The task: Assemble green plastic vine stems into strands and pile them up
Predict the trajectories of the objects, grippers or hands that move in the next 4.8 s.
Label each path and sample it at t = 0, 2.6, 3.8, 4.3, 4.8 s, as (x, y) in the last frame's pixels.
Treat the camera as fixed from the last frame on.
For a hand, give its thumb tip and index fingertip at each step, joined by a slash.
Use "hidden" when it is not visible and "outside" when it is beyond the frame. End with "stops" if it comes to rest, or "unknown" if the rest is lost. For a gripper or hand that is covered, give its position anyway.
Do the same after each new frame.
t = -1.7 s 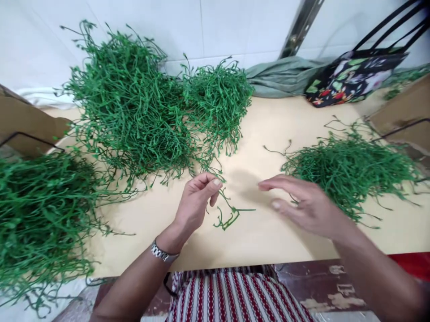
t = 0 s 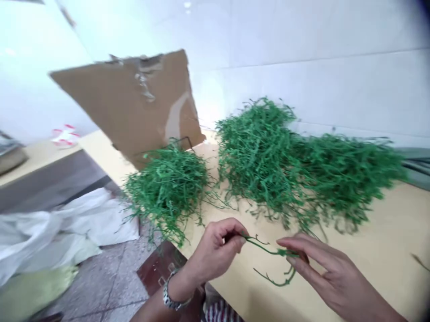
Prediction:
green plastic vine sprig with buds: hidden hidden (285, 180) (329, 225) (334, 256)
left hand: (243, 236)/(248, 240) (276, 248)/(285, 252) (258, 194)/(263, 184) (265, 191)/(267, 185) (327, 257)/(334, 246)
right hand: (286, 250)/(275, 241) outside (286, 154)/(286, 153) (367, 196)/(364, 193) (358, 256)/(346, 246)

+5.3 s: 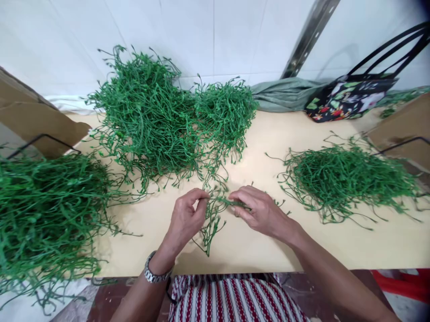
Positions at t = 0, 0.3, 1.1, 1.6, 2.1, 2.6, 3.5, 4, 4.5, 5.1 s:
green plastic vine sprig with buds: (218, 207) (221, 209) (229, 211) (237, 199) (239, 216) (240, 226) (236, 234) (237, 239) (241, 215) (234, 213)
left hand: (205, 198)/(212, 201) (210, 205)/(216, 207) (206, 213)/(214, 211) (230, 214)/(233, 206) (228, 204)/(233, 208) (229, 212)/(234, 221) (226, 216)/(223, 229) (226, 225)/(228, 236) (229, 202)/(236, 202) (218, 194)/(221, 199)
right hand: (234, 206)/(230, 201) (231, 212)/(226, 203) (242, 207)/(241, 204) (240, 203)/(244, 202) (247, 205)/(241, 200) (240, 213)/(232, 210) (237, 213)/(233, 217) (240, 227)/(248, 236) (348, 161)/(342, 169) (305, 180)/(299, 174)

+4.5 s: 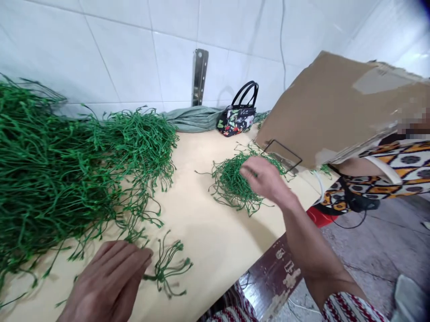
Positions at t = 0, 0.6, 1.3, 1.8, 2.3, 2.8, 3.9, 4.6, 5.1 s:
green plastic vine sprig with buds: (165, 268) (160, 268) (169, 279) (169, 279) (168, 279) (166, 272) (167, 267) (177, 281) (178, 275)
left hand: (148, 260)/(157, 255) (134, 253)/(142, 257) (162, 272)/(166, 259) (162, 275)/(167, 273) (159, 279)/(165, 272) (158, 278)/(164, 275) (164, 272)/(169, 277) (166, 275)/(170, 294) (169, 278)/(172, 292)
right hand: (242, 173)/(242, 178) (219, 198)/(214, 194) (166, 265)/(162, 268) (172, 258)/(167, 263) (172, 260)/(166, 264) (169, 266)/(163, 264) (173, 265)/(164, 266) (181, 260)/(182, 269) (193, 248)/(192, 253)

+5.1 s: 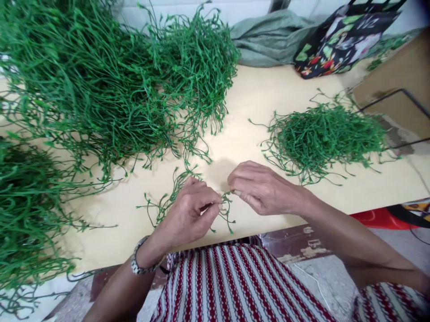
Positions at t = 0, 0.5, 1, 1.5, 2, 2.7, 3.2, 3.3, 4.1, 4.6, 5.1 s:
green plastic vine sprig with buds: (224, 204) (227, 206) (224, 202) (219, 203) (221, 204) (220, 200) (222, 203) (221, 204) (229, 213) (225, 203) (222, 200)
left hand: (217, 203)/(218, 214) (218, 199)/(222, 196) (212, 197)/(215, 194) (211, 202)/(217, 203) (211, 201)/(217, 201) (210, 200)/(217, 194) (220, 199)/(221, 206) (219, 200)/(219, 208) (215, 208)/(209, 219) (215, 198)/(216, 210) (212, 198)/(215, 207)

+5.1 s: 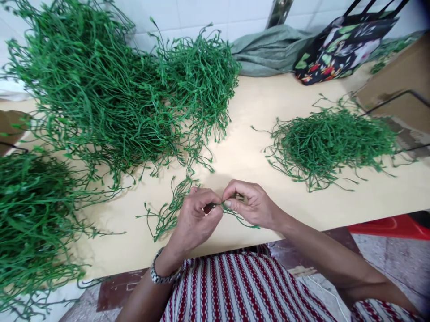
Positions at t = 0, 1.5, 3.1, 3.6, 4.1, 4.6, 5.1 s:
green plastic vine sprig with buds: (227, 207) (239, 227) (232, 213) (232, 197) (228, 198) (229, 212) (223, 199)
left hand: (217, 206)/(220, 215) (227, 216)/(227, 231) (221, 213)/(223, 222) (218, 200)/(222, 200) (219, 201)/(222, 201) (212, 211)/(217, 219) (221, 199)/(224, 197)
right hand: (226, 201)/(224, 203) (242, 217)/(244, 220) (246, 209)/(247, 213) (335, 125)/(333, 127) (251, 214)/(240, 182) (239, 215)/(243, 217) unknown

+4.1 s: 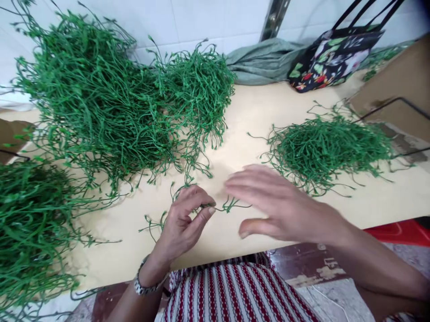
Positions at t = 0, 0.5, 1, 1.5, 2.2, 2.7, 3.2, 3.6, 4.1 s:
green plastic vine sprig with buds: (223, 206) (224, 220) (218, 207) hidden hidden hidden hidden hidden hidden
green plastic vine sprig with buds: (172, 204) (172, 204) (172, 204) (183, 212) (201, 215) (204, 207) (203, 201) (205, 206) (209, 207)
left hand: (213, 209)/(216, 210) (207, 219)/(212, 228) (216, 207)/(220, 205) (195, 211)/(207, 197) (187, 211)/(194, 202) (201, 205)/(206, 207) (199, 198)/(200, 204) (204, 201)/(204, 207) (205, 205)/(207, 210)
right hand: (244, 223)/(234, 191) (234, 224)/(239, 225) unknown

